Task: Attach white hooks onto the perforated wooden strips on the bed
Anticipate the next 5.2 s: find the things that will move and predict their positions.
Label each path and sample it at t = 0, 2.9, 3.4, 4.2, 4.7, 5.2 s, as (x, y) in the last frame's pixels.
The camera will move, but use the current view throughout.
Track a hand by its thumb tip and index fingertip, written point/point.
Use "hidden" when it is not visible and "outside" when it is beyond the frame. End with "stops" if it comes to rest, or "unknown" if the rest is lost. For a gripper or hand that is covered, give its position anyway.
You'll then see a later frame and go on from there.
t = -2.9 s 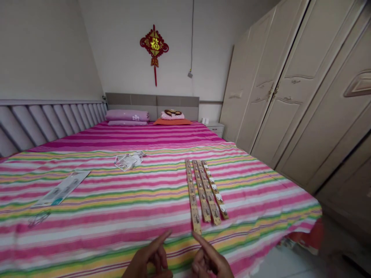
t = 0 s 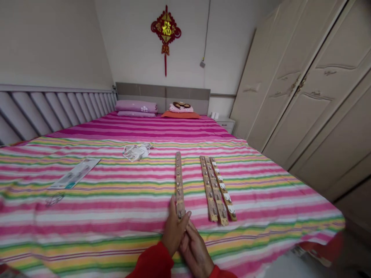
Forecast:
perforated wooden strip: (180, 185) (155, 211) (154, 200) (152, 183) stops
left hand: (187, 209)/(172, 194) (129, 169)/(130, 171) (131, 172)/(128, 167) (123, 178)/(120, 173) (138, 189)/(138, 187) (136, 194)/(136, 194)

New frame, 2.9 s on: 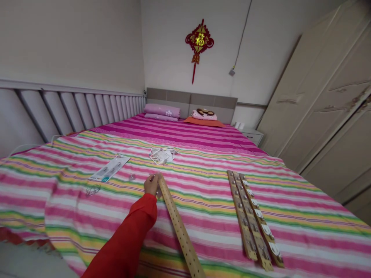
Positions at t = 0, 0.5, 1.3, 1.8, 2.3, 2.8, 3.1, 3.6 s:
perforated wooden strip: (177, 222) (178, 211) (180, 192) stops
perforated wooden strip: (239, 211) (239, 211) (239, 211) (239, 211) (239, 211) (237, 218) (235, 217) (205, 193)
left hand: (157, 172)/(156, 174) (159, 175)/(156, 170) (152, 181)/(149, 175) (166, 196)/(165, 193) (163, 201)/(162, 200) (157, 201)/(158, 201) (162, 207)/(163, 205) (208, 224)/(190, 199)

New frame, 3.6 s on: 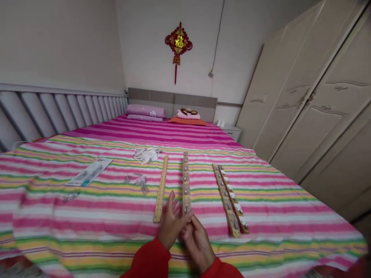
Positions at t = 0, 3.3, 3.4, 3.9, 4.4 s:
perforated wooden strip: (186, 184) (170, 195) (174, 190) (170, 186) (170, 185)
left hand: (187, 208)/(172, 190) (148, 166)/(145, 163) (154, 172)/(153, 167) (174, 198)/(173, 188) (173, 200)/(172, 189)
right hand: (188, 211)/(185, 209) (182, 224)/(176, 220) (183, 219)/(179, 217) (173, 205)/(169, 212) (239, 233)/(228, 236)

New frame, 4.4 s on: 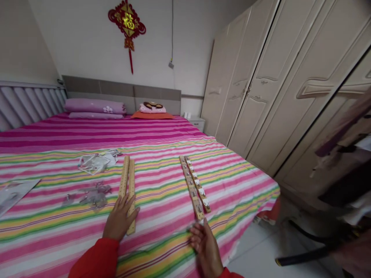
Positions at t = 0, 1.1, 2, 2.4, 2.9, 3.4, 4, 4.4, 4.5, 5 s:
perforated wooden strip: (191, 186) (144, 181) (109, 194) (108, 194) (106, 200) (137, 194) stops
left hand: (136, 208)/(135, 196) (144, 210)/(132, 195) (103, 187)/(107, 188) (97, 187)/(101, 195) (92, 178)/(96, 184) (113, 187)/(114, 179) (141, 209)/(143, 196) stops
right hand: (202, 218)/(194, 225) (141, 224)/(140, 217) (100, 232)/(103, 229) (103, 231)/(105, 229) (104, 240)/(104, 239) (139, 227)/(136, 222) (171, 218)/(166, 222) (203, 210)/(202, 207) (204, 211)/(205, 208) (207, 205)/(207, 205)

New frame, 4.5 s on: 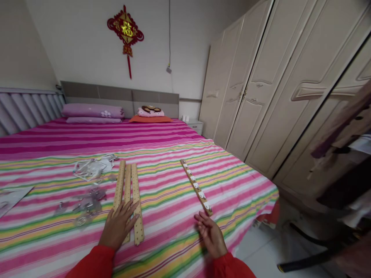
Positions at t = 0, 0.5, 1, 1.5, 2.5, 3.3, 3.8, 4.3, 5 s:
perforated wooden strip: (195, 186) (193, 186) (167, 193) (123, 193) (110, 218) (118, 228) hidden hidden (149, 199)
left hand: (135, 215)/(139, 202) (135, 215)/(139, 203) (141, 213)/(141, 205) (121, 205)/(123, 198) (93, 191)/(97, 193) (86, 186)/(90, 192) (90, 184)/(93, 189) (98, 183)/(98, 187) (140, 216)/(139, 204)
right hand: (201, 216)/(202, 213) (204, 210)/(205, 210) (168, 222)/(167, 222) (114, 233)/(114, 236) (96, 262)/(99, 265) unknown

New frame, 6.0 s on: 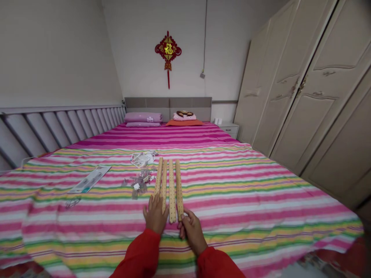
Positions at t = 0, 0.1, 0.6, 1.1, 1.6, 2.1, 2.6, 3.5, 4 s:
left hand: (165, 205)/(163, 197) (165, 208)/(162, 199) (163, 213)/(162, 201) (174, 211)/(172, 200) (173, 211)/(174, 200) (175, 209)/(180, 201) (175, 209)/(181, 198) (157, 215)/(158, 204) (160, 219)/(160, 206)
right hand: (182, 213)/(180, 207) (182, 213)/(182, 205) (182, 214)/(182, 205) (179, 216)/(184, 203) (179, 216)/(182, 204) (178, 218)/(184, 204) (178, 218)/(182, 204) (179, 218)/(185, 205) (173, 222)/(184, 204)

